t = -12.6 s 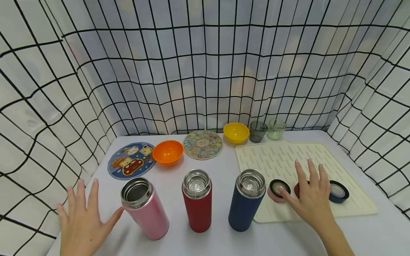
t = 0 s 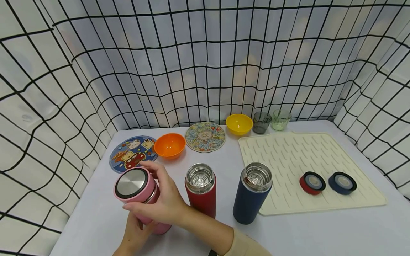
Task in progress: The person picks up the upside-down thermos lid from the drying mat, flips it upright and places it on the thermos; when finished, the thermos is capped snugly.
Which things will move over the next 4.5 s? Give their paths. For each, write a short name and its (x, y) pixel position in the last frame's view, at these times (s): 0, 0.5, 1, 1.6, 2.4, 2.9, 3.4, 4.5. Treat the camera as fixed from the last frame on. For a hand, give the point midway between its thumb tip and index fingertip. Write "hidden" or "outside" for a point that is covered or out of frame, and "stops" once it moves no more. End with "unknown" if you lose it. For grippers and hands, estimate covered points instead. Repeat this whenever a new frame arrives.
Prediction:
right hand: (128, 184) (131, 179) (133, 173) (130, 177) (132, 175) (129, 177) (128, 181) (126, 182)

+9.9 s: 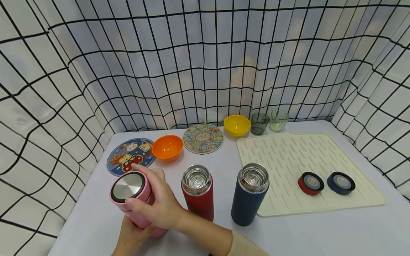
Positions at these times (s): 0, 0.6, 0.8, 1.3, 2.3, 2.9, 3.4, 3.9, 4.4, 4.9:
right hand: (123, 182) (125, 180) (122, 184) (122, 185) (121, 188) (123, 192) (179, 209) (283, 184) (307, 165) (298, 173)

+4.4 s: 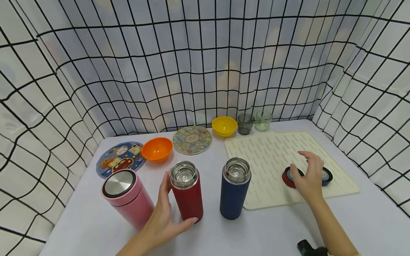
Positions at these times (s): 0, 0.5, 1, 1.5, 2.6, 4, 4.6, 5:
red thermos lid: (292, 176) (292, 176) (291, 175) (294, 168) (273, 159) (188, 162) (188, 168) (183, 169)
left hand: (175, 192) (180, 181) (184, 185) (186, 190) (172, 189) stops
right hand: (287, 159) (282, 168) (283, 170) (287, 164) (268, 153) (180, 163) (179, 169) (174, 171)

